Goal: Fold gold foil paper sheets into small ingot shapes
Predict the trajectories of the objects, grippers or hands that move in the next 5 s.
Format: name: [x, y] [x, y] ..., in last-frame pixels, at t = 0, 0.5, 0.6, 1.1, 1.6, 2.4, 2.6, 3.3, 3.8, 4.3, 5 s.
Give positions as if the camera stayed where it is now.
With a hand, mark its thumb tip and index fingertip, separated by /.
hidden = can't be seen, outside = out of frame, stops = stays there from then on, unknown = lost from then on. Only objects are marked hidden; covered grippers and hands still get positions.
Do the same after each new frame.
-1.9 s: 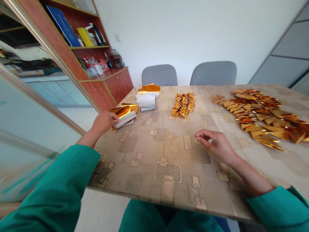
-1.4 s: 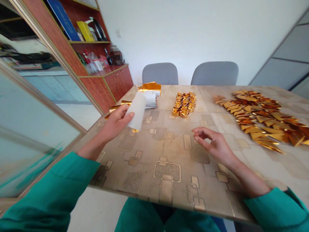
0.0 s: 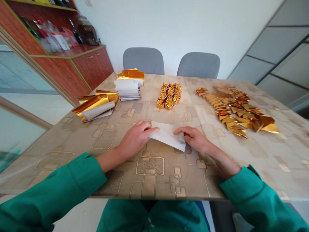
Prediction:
left hand: [149, 135]/[158, 131] [160, 139]/[163, 140] [159, 140]/[161, 142] [157, 139]/[162, 131] [170, 167]/[172, 141] [171, 167]/[171, 142] [171, 165]/[171, 142] [161, 166]/[163, 143] [156, 160]/[157, 144] [155, 140]/[156, 142] [153, 139]/[153, 139]
right hand: [186, 137]/[175, 136] [172, 151]/[171, 139] [173, 149]/[173, 144] [176, 134]/[180, 137] [175, 130]/[180, 136] [175, 131]/[178, 131] [174, 133]/[172, 129] [178, 150]/[173, 141] [177, 152]/[173, 141] [172, 143]/[172, 140] [164, 139]/[167, 144]

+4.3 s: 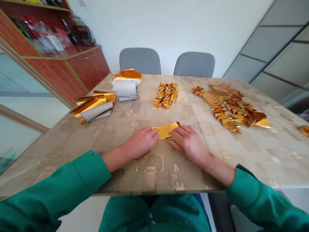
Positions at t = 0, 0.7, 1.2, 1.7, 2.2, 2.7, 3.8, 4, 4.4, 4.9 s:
left hand: [154, 139]/[155, 140] [152, 138]/[151, 137] [150, 137]/[148, 139] [150, 138]/[147, 139] [154, 144]/[160, 140] [153, 147]/[160, 142] [152, 147]/[162, 141] [153, 148]/[165, 142] [148, 141]/[160, 140] [158, 136]/[157, 133]
right hand: [170, 140]/[170, 138] [163, 137]/[166, 141] [163, 136]/[166, 139] [163, 137]/[165, 138] [163, 136]/[165, 137] [165, 141]/[163, 143] [172, 146]/[166, 144] [179, 141]/[174, 140] [179, 134]/[173, 134] [173, 145]/[170, 139]

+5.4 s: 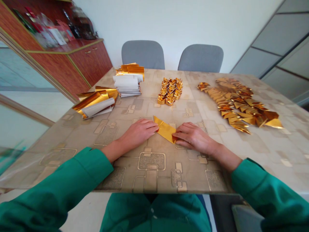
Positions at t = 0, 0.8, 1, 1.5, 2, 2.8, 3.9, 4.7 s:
left hand: [156, 133]/[159, 129] [157, 142]/[158, 144] [155, 144]/[156, 145] [152, 143]/[151, 143] [151, 141]/[149, 142] [156, 147]/[158, 145] [154, 148]/[156, 146] [160, 137]/[162, 131]
right hand: [175, 143]/[173, 138] [165, 149]/[163, 141] [165, 151]/[163, 143] [163, 136]/[166, 140] [163, 135]/[166, 137] [165, 148]/[161, 144] [172, 148]/[168, 144] [173, 130]/[171, 128]

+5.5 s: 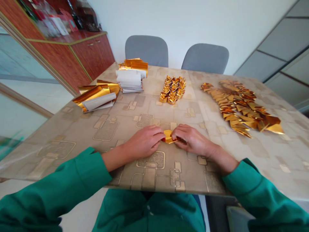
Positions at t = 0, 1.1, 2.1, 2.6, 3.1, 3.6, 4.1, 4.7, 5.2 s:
left hand: [161, 140]/[165, 140] [159, 144]/[167, 137] [160, 145]/[166, 139] [159, 144]/[166, 138] [158, 146]/[167, 138] [155, 151]/[164, 140] [156, 154]/[166, 139] [155, 149]/[165, 140] [161, 135]/[159, 132]
right hand: [175, 140]/[174, 142] [169, 131]/[172, 132] [174, 136]/[172, 132] [170, 132]/[177, 132] [172, 132]/[177, 131] [170, 134]/[176, 130] [175, 133]/[177, 131] [177, 134]/[175, 132] [172, 131]/[172, 130]

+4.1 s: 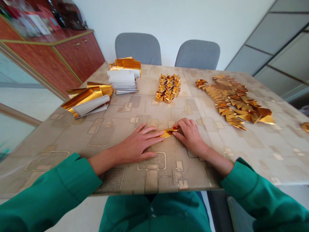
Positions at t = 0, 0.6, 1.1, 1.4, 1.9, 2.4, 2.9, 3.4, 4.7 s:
gold foil paper sheet with white back: [168, 133] [167, 133] [163, 133] [165, 133] [166, 130] [167, 119] [160, 120] [159, 126] [160, 123]
left hand: [156, 155]/[165, 139] [155, 151]/[164, 140] [160, 136]/[158, 132] [161, 133]/[161, 131] [161, 130]/[162, 132] [154, 120]/[157, 118] [161, 126]/[161, 126] [159, 125]/[157, 123] [165, 131]/[166, 128]
right hand: [174, 132]/[175, 130] [176, 134]/[173, 131] [171, 130]/[170, 130] [169, 130]/[170, 130] [167, 130]/[166, 132] [176, 122]/[176, 126] [170, 127]/[165, 128] [167, 132]/[163, 131] [165, 131]/[169, 132]

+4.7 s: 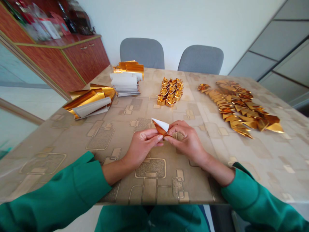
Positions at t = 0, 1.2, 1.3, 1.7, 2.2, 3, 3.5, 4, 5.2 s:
left hand: [166, 136]/[167, 133] [164, 135]/[164, 133] [164, 134]/[164, 134] [163, 132]/[162, 130] [162, 134]/[155, 129] [160, 131]/[156, 129] [162, 132]/[162, 129] [160, 133]/[165, 132] [159, 130]/[157, 130]
right hand: [165, 136]/[170, 138] [165, 136]/[171, 138] [165, 136]/[170, 137] [164, 137]/[170, 139] [163, 137]/[171, 142] [173, 126]/[170, 135] [168, 132]/[173, 140] [170, 130]/[174, 139] [166, 142]/[159, 138]

